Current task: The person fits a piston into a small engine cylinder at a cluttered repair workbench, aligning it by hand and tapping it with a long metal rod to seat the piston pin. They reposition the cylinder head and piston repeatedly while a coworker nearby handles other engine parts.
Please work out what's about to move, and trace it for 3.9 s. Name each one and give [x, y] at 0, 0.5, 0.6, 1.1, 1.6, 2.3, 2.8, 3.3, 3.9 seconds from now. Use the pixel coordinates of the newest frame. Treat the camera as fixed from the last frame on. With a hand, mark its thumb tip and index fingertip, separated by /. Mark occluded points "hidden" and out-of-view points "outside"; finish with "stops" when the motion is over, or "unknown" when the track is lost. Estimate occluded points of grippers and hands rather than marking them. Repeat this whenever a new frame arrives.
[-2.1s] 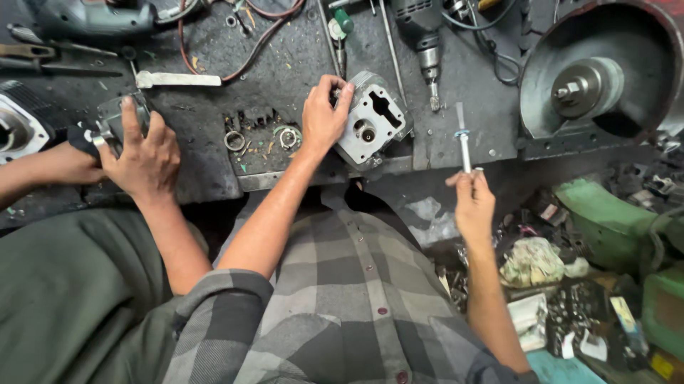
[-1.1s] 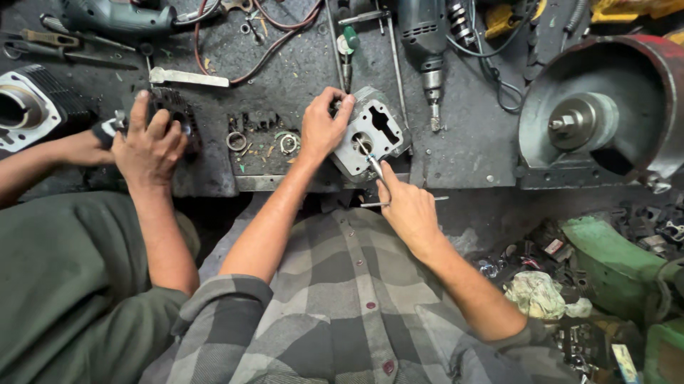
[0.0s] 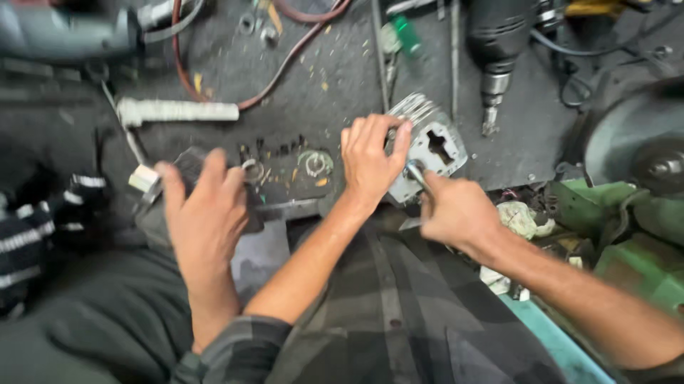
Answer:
steel T-handle cutter tool: [419, 177] [441, 205] [431, 196] [418, 182] [445, 207] [430, 190] [437, 206] [432, 193] [434, 192]
left hand: [407, 126]/[399, 127] [401, 114]/[391, 113] [400, 112]/[389, 110] [405, 129]/[397, 129] [404, 120]/[393, 118] [407, 127]/[399, 126] [406, 121]/[396, 120] [407, 130]/[399, 131] [407, 120]/[396, 120]
right hand: [427, 204]/[430, 185] [478, 207]/[510, 169] [456, 220]/[456, 185] [414, 196]/[423, 183] [483, 215]/[514, 176] [430, 177]/[411, 171] [432, 200]/[429, 166] [427, 174]/[405, 169] [460, 186]/[471, 159]

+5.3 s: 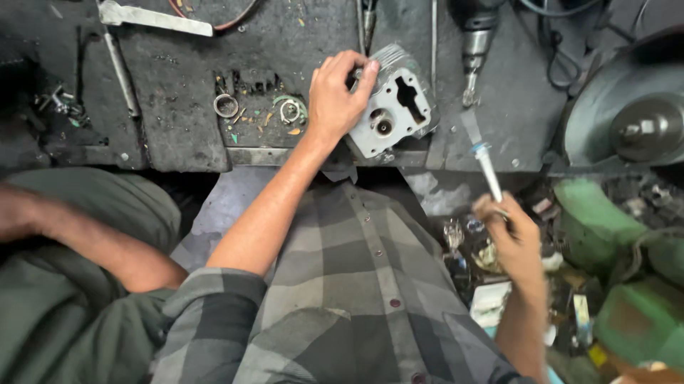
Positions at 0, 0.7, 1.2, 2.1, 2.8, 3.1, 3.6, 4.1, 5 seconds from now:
aluminium cylinder head: [391, 107] [377, 106] [385, 142] [330, 114] [342, 126] [342, 126] [348, 119] [336, 112] [336, 112]
steel T-handle cutter tool: [488, 173] [522, 116] stops
thin engine valve: hidden hidden hidden hidden outside outside [442, 98] [398, 110] [363, 109]
left hand: [375, 66]/[366, 68] [358, 57]/[349, 35] [331, 87]/[334, 85] [316, 146]/[304, 121] [344, 203]/[343, 178] [355, 188]/[338, 153] [360, 134]/[331, 95] [294, 126]/[270, 82] [351, 169]/[351, 173]
right hand: [486, 211]/[482, 216] [385, 164]/[385, 134] [412, 176]/[412, 151] [350, 71]/[360, 73] outside outside [446, 93]/[458, 85] [398, 110]/[410, 81] [362, 112]/[370, 99]

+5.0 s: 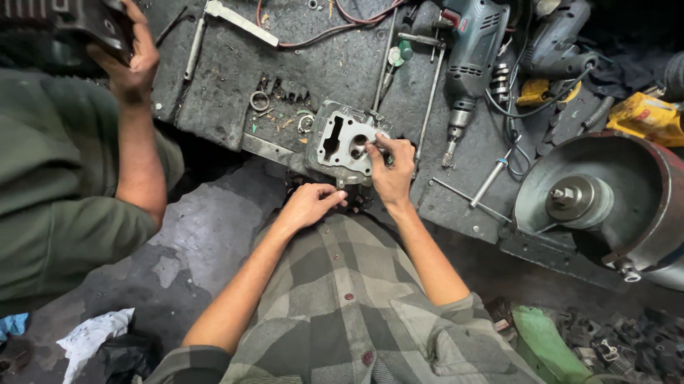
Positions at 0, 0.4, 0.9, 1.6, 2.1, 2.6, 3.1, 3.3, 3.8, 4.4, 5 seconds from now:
aluminium cylinder head: [344, 143] [344, 143] [346, 139] [368, 83] [366, 89] [363, 91] [363, 88] [363, 88] [363, 86] [362, 90] [361, 92]
left hand: [343, 194]/[341, 202] [344, 194]/[341, 201] [349, 194]/[346, 196] [375, 72]/[355, 64] [375, 110]/[354, 56] [357, 121]/[366, 60] [366, 125]/[366, 60] [367, 122]/[369, 58] [354, 120]/[370, 57] [364, 126]/[367, 61] [364, 128]/[367, 63]
right hand: [367, 146]/[377, 138] [364, 145]/[375, 136] [357, 154]/[364, 125] [379, 32]/[383, 49] [376, 42]/[376, 54] [381, 41]/[383, 42] [379, 40]/[379, 49] [381, 38]/[381, 44] [381, 41]/[383, 43] [379, 46]/[378, 46] [382, 43]/[379, 48]

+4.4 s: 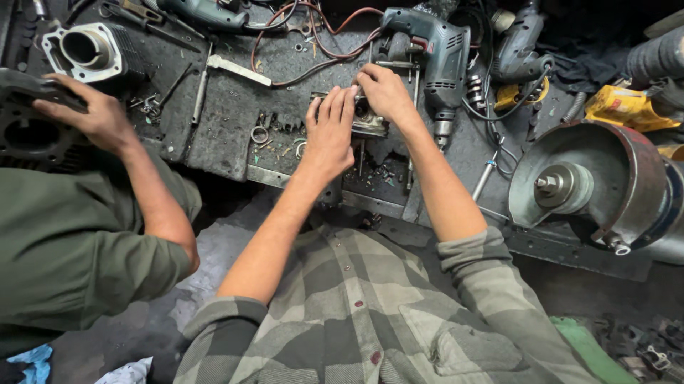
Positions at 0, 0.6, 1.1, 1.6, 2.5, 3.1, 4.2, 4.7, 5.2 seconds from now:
aluminium cylinder head: [351, 115] [350, 116] [351, 117] [351, 117] [350, 120] [340, 134] [335, 168] [332, 167] [336, 171]
thin engine valve: hidden hidden hidden hidden hidden hidden [410, 132] [436, 142] outside
left hand: [356, 146]/[350, 88] [356, 148]/[350, 90] [363, 154]/[352, 95] [362, 152]/[350, 96] [374, 150]/[350, 95] [339, 150]/[287, 131] [336, 190]/[321, 176] [321, 187]/[312, 176] [319, 192]/[305, 179]
right hand: [361, 75]/[360, 76] [363, 73]/[362, 77] [364, 77]/[362, 77] [363, 81]/[360, 81] [359, 77]/[360, 82] [356, 111]/[353, 107] [419, 96]/[430, 97] [441, 133]/[435, 131] outside

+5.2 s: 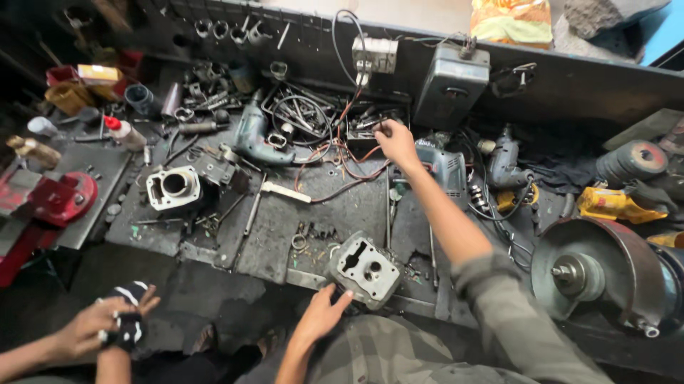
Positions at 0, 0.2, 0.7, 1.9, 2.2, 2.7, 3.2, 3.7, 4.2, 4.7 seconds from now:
aluminium cylinder head: [364, 272] [366, 271] [363, 275] [379, 262] [380, 256] [377, 252] stops
steel T-handle cutter tool: [503, 279] [503, 279] [503, 279] [506, 278] [501, 286] [418, 275] [371, 329] [396, 332] [375, 330] [322, 283]
left hand: [350, 293]/[335, 281] [341, 301]/[338, 292] [347, 304]/[341, 291] [395, 315]/[371, 259] [364, 288]/[371, 238] [413, 305]/[401, 258] [371, 338]/[367, 321] [400, 340]/[390, 331] [383, 337]/[375, 329] [327, 291]/[324, 282]
right hand: [373, 130]/[373, 126] [387, 106]/[387, 101] [401, 285]/[402, 259] [497, 289]/[513, 282] [502, 294]/[502, 289] [418, 274]/[419, 249] [401, 320]/[390, 299] [420, 325]/[408, 323] [401, 317]/[392, 316] [352, 279]/[347, 277]

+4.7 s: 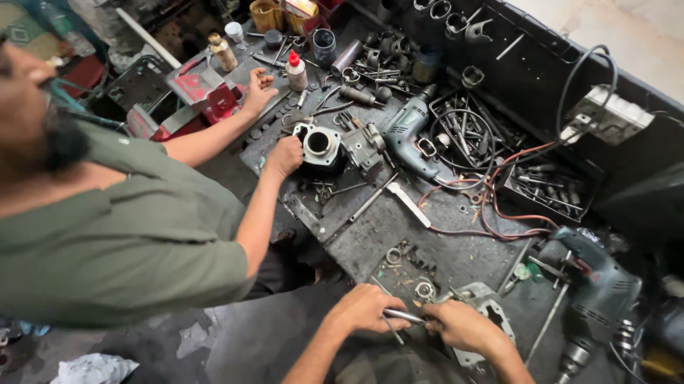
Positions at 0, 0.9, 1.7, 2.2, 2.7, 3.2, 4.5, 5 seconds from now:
steel T-handle cutter tool: [402, 316] [394, 294] [377, 311] [420, 319] [476, 356] outside [413, 350] [425, 345]
dirty olive-grey rag: hidden [293, 132] [290, 48] [555, 189] [508, 321] [480, 372] [560, 319] [560, 319]
left hand: [405, 328]/[403, 315] [400, 307]/[394, 300] [382, 315]/[378, 305] [422, 327]/[420, 310] [476, 361]/[465, 340] outside/[484, 374] [405, 306]/[399, 333] [418, 304]/[410, 328]
right hand: [430, 328]/[424, 321] [343, 142]/[342, 139] [342, 65]/[327, 42] [579, 204]/[599, 167] [520, 342]/[524, 300] [475, 382]/[468, 364] [438, 382]/[447, 347] [429, 368]/[440, 360]

